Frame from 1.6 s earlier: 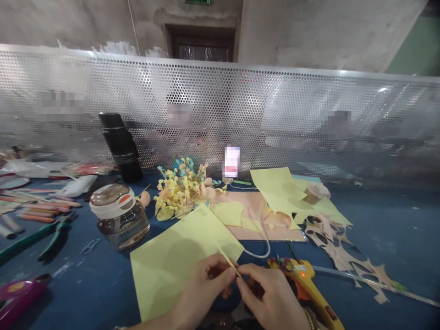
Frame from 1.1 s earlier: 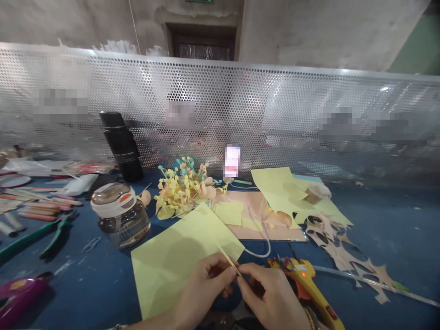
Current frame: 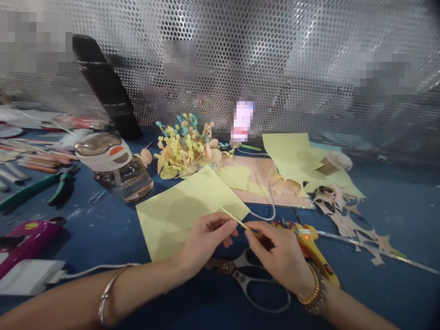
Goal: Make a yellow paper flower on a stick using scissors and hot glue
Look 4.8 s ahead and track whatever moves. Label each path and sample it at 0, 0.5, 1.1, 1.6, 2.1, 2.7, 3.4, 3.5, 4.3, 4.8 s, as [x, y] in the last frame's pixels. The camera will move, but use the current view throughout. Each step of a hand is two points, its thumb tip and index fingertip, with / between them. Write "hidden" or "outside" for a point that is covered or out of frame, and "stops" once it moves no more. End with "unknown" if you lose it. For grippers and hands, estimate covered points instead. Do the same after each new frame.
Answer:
left hand: [238, 221]/[239, 230] [238, 220]/[240, 227] [238, 221]/[240, 228] [234, 215]/[239, 230] [229, 233]/[237, 230] [232, 235]/[238, 228] [230, 240]/[237, 229] [230, 240]/[238, 228] [229, 241]/[237, 228] [226, 241]/[237, 227]

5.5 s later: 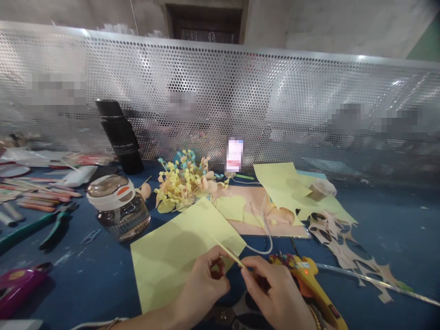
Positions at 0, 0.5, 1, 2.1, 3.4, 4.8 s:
left hand: [223, 285]/[235, 266] [223, 285]/[235, 266] [225, 282]/[236, 266] [227, 281]/[237, 266] [229, 276]/[236, 265] [229, 266]/[236, 263]

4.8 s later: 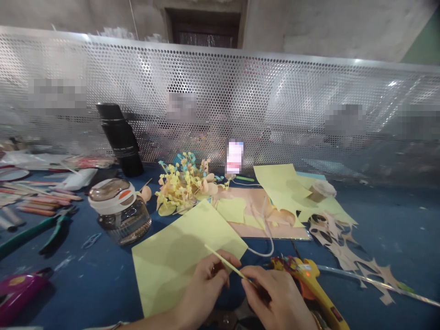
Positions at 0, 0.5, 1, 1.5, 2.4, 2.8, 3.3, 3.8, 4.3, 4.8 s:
large yellow paper sheet: [186, 258] [186, 258] [186, 258] [185, 257] [185, 257] [185, 258] [198, 267] stops
left hand: [231, 269]/[238, 266] [236, 273]/[238, 268] [237, 272]/[238, 268] [235, 262]/[234, 256] [232, 278]/[239, 243] [218, 269]/[223, 240] [225, 296]/[238, 285] [229, 289]/[229, 307] [230, 304]/[214, 323] [229, 299]/[225, 315]
right hand: [246, 282]/[239, 281] [246, 282]/[240, 281] [246, 283]/[240, 281] [247, 284]/[241, 282] [252, 290]/[243, 281] [252, 290]/[244, 282] [253, 289]/[244, 282] [255, 285]/[247, 280] [251, 289]/[244, 291] [256, 291]/[248, 289]

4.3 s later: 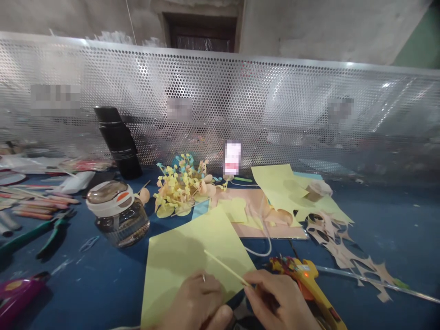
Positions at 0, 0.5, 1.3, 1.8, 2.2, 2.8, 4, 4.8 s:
left hand: [228, 303]/[212, 323] [227, 298]/[223, 315] [224, 312]/[220, 322] [221, 296]/[236, 306] [219, 300]/[235, 313] [216, 302]/[237, 316] [218, 305]/[239, 323] [227, 310]/[239, 324]

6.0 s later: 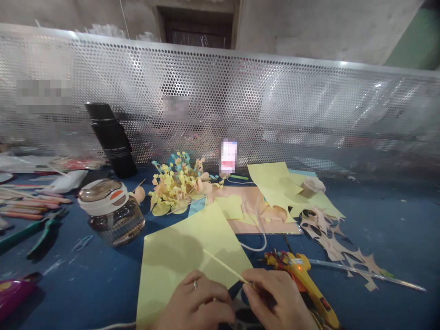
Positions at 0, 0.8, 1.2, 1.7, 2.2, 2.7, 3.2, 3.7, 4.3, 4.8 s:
thin rolled yellow paper stick: [228, 269] [235, 260] [235, 270] [233, 276] [232, 277] [233, 278] [232, 278] [232, 281] [232, 286] [238, 292]
left hand: [223, 304]/[234, 319] [221, 264]/[228, 258] [223, 268]/[224, 266] [221, 275]/[220, 280] [221, 278]/[220, 280] [221, 280]/[220, 282] [221, 282]/[220, 279] [226, 282]/[225, 288] [226, 291]/[227, 294] [237, 289]/[239, 303]
right hand: [250, 285]/[241, 282] [248, 276]/[241, 276] [247, 279]/[240, 276] [246, 282]/[240, 283] [245, 284]/[239, 283] [245, 285]/[240, 282] [245, 284]/[240, 281] [245, 282]/[245, 282] [245, 278]/[244, 279] [249, 271]/[246, 274]

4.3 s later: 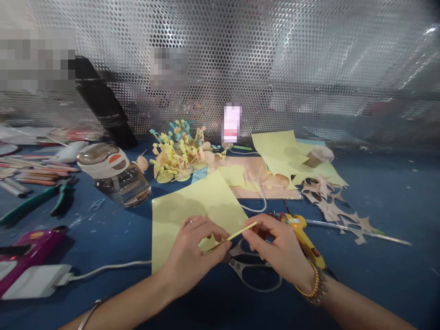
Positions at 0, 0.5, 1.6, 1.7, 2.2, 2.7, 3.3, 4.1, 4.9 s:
thin rolled yellow paper stick: [231, 237] [236, 242] [222, 207] [221, 205] [222, 202] [225, 206] stops
left hand: [226, 241]/[226, 243] [235, 240]/[237, 250] [219, 193]/[220, 201] [216, 192]/[218, 199] [219, 193]/[218, 194] [226, 201]/[221, 200] stops
right hand: [243, 231]/[242, 233] [247, 226]/[244, 228] [235, 220]/[230, 218] [238, 221]/[232, 218] [234, 208]/[230, 205] [235, 215]/[231, 217] stops

